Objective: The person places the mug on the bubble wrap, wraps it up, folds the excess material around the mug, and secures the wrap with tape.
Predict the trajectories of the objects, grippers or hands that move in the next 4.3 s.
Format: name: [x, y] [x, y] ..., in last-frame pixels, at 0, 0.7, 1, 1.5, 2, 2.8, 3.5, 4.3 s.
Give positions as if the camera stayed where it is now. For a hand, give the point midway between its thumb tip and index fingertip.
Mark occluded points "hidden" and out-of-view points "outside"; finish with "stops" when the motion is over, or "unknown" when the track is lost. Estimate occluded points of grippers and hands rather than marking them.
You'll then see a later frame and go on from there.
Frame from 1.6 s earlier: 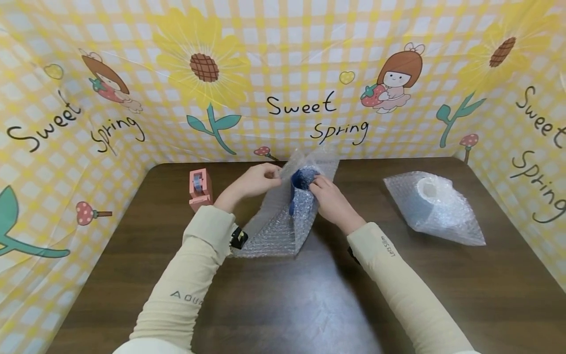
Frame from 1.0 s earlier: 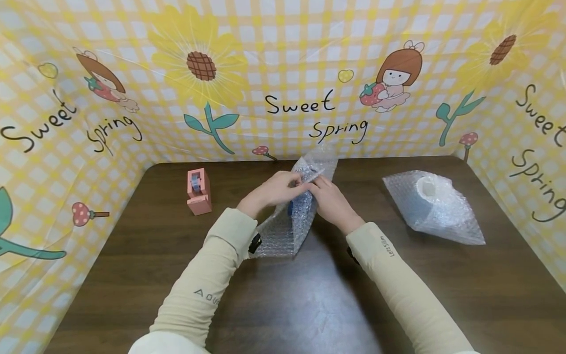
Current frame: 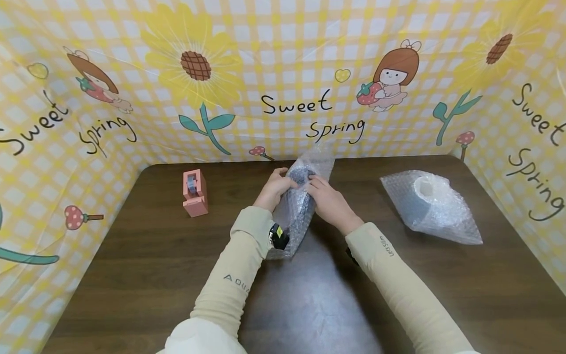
right hand: [301, 194] [303, 187] [317, 173] [319, 175] [316, 170] [306, 169] [300, 161] [298, 169]

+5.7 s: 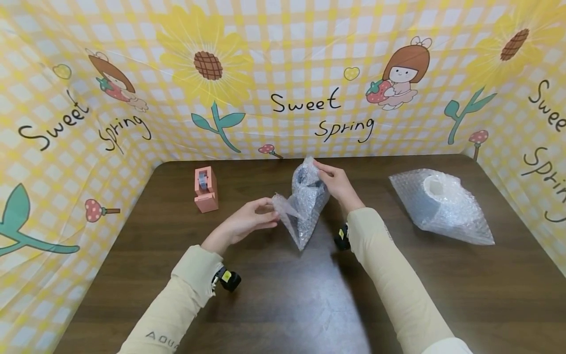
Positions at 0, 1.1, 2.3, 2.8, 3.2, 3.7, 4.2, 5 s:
left hand: [269, 209] [291, 179] [291, 170] [282, 163] [212, 160] [182, 186] [181, 192] [197, 189]

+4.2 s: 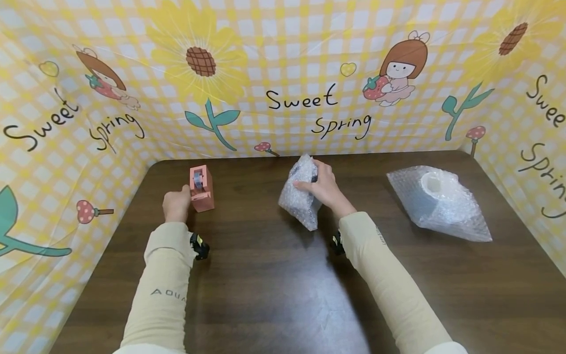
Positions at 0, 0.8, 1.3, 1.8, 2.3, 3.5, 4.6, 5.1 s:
left hand: [175, 191] [192, 189] [191, 189] [185, 184] [184, 192] [185, 192] [179, 202] [179, 199]

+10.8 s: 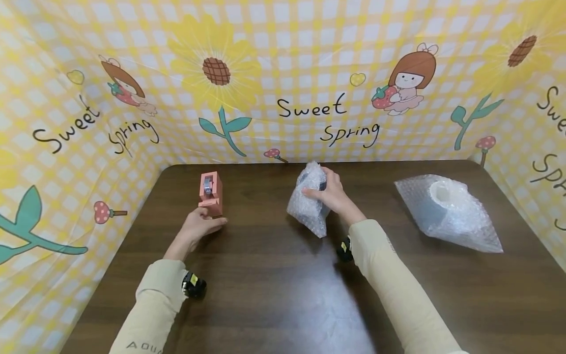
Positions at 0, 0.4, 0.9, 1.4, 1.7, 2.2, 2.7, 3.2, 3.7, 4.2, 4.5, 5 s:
strip of clear tape: [215, 215] [272, 193] [299, 181] [303, 180] [307, 179] [314, 175] stops
left hand: [212, 217] [261, 194] [290, 182] [292, 181] [294, 182] [297, 186] [296, 186] [294, 187] [293, 190] [294, 190] [295, 189] [291, 186]

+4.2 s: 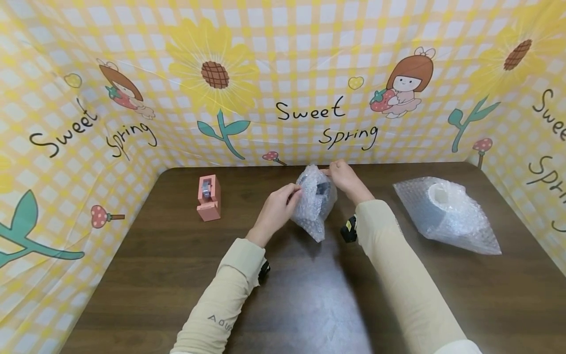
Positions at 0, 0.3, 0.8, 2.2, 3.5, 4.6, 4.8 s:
left hand: [293, 192] [294, 191] [290, 188] [300, 180] [300, 185] stops
right hand: [322, 161] [323, 163] [321, 161] [323, 165] [321, 169] stops

